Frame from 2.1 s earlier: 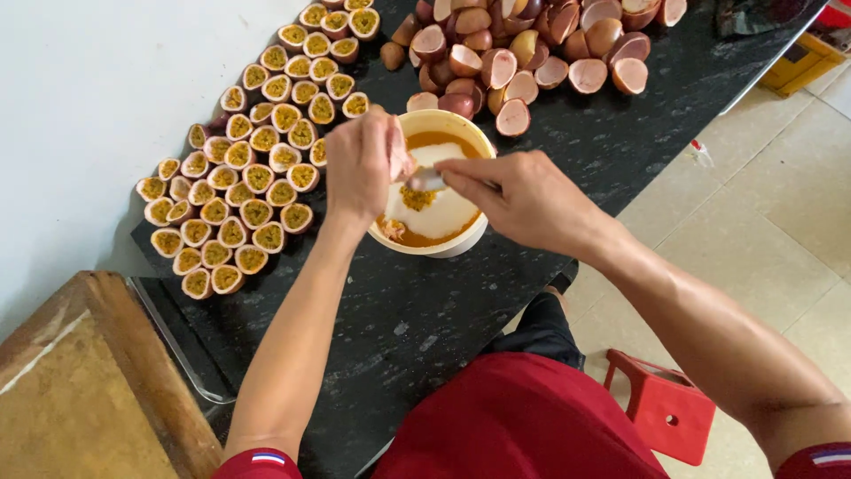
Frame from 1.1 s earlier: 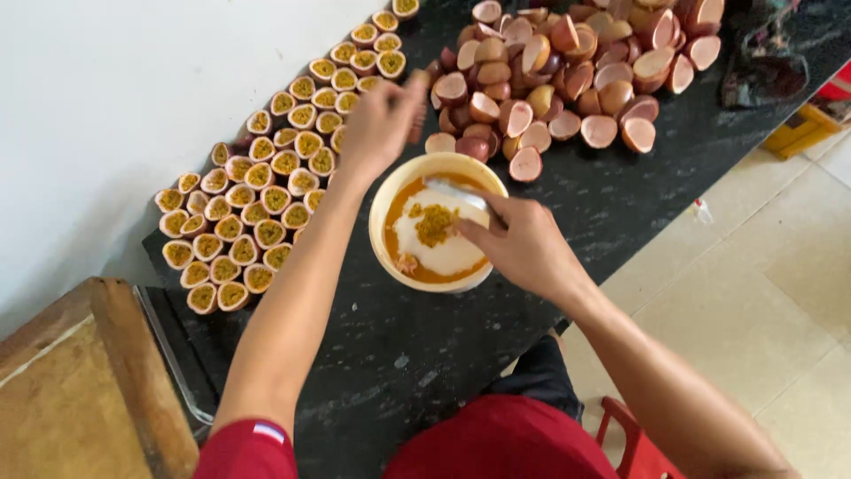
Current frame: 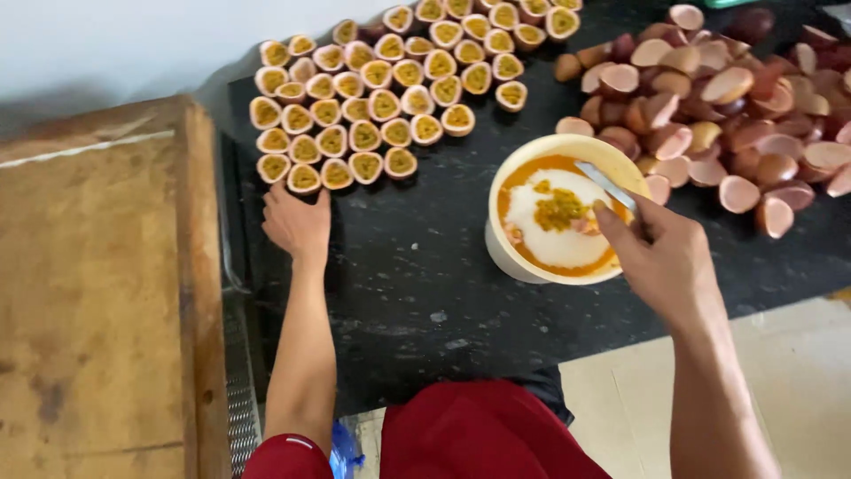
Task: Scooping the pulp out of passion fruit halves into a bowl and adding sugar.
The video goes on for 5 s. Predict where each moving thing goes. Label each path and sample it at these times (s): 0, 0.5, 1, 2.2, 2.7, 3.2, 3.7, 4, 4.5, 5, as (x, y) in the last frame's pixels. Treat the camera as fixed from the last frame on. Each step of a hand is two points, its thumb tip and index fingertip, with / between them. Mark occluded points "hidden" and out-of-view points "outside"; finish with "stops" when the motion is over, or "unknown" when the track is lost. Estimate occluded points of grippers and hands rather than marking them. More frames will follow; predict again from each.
metal spoon: (612, 189) (609, 185) (582, 174) (614, 208) (608, 183) (628, 190) (649, 207) (624, 214) (654, 196) (655, 193)
passion fruit half: (304, 178) (296, 191) (500, 150) (597, 188) (616, 184) (639, 180) (661, 189) (655, 187) (652, 183) (614, 167)
left hand: (325, 188)/(280, 182) (308, 201)/(291, 185) (464, 98)/(508, 140) (585, 133)/(566, 185) (611, 135)/(575, 177) (637, 156)/(599, 170) (628, 147)/(618, 159) (625, 141)/(619, 146) (617, 197)/(609, 138) (592, 190)/(581, 120)
right hand: (601, 213)/(613, 210) (600, 210)/(611, 204) (607, 206)/(608, 168) (631, 232)/(623, 188) (625, 203)/(615, 181) (651, 210)/(639, 185) (675, 229)/(662, 203) (651, 237)/(636, 212) (638, 229)/(620, 208) (646, 221)/(617, 221)

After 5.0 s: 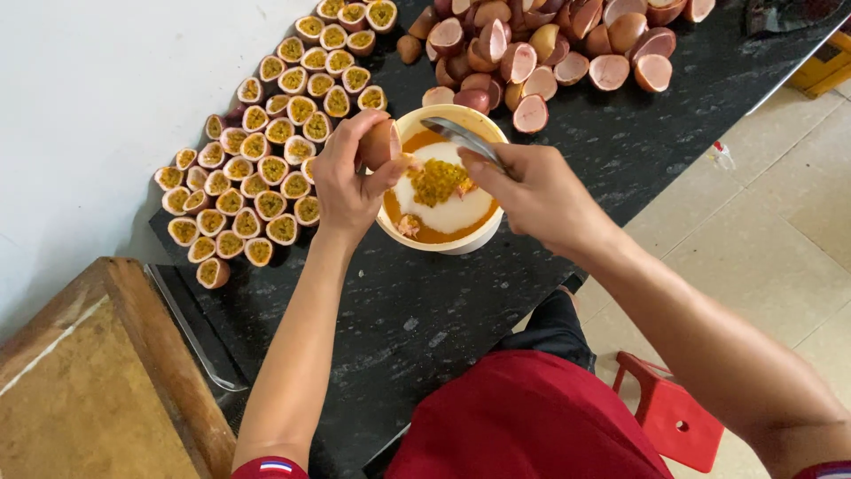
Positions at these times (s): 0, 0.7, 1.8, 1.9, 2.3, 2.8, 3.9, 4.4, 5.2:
metal spoon: (468, 138) (439, 122) (442, 144) (436, 149) (436, 156) (408, 149) (382, 166) (421, 178) (437, 184)
passion fruit half: (380, 145) (347, 124) hidden hidden hidden hidden hidden hidden hidden
passion fruit half: (282, 229) (282, 229) (282, 229) (282, 229) (279, 244) (283, 192) (385, 164) (399, 167) (403, 160)
left hand: (409, 165)/(377, 113) (346, 130)/(330, 96) (253, 248)/(242, 247) (275, 259)/(245, 250) (299, 253)/(261, 241) (240, 191)/(297, 166) (364, 121)/(393, 142) (390, 132)/(397, 174) (401, 121)/(399, 155)
right hand: (469, 166)/(460, 176) (439, 161)/(456, 168) (448, 168)/(458, 159) (441, 174)/(454, 164) (441, 183)/(457, 169) (430, 163)/(434, 143) (406, 181)/(397, 146) (437, 189)/(422, 163) (456, 180)/(449, 171)

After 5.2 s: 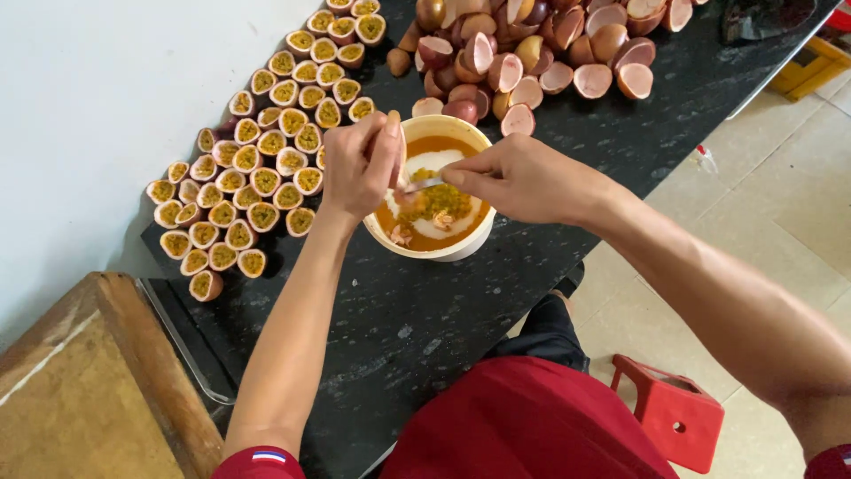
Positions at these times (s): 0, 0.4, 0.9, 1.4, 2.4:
metal spoon: (429, 182) (437, 185) (443, 173) (440, 168) (497, 56)
passion fruit half: (396, 158) (397, 148) (298, 149) (274, 249) (306, 247)
left hand: (393, 120)/(392, 155) (383, 115)/(397, 147) (260, 138)/(293, 138) (250, 246)/(266, 248) (296, 178)/(318, 159)
right hand: (448, 178)/(441, 170) (458, 184)/(448, 168) (467, 172)/(459, 148) (461, 178)/(452, 155) (505, 72)/(505, 44)

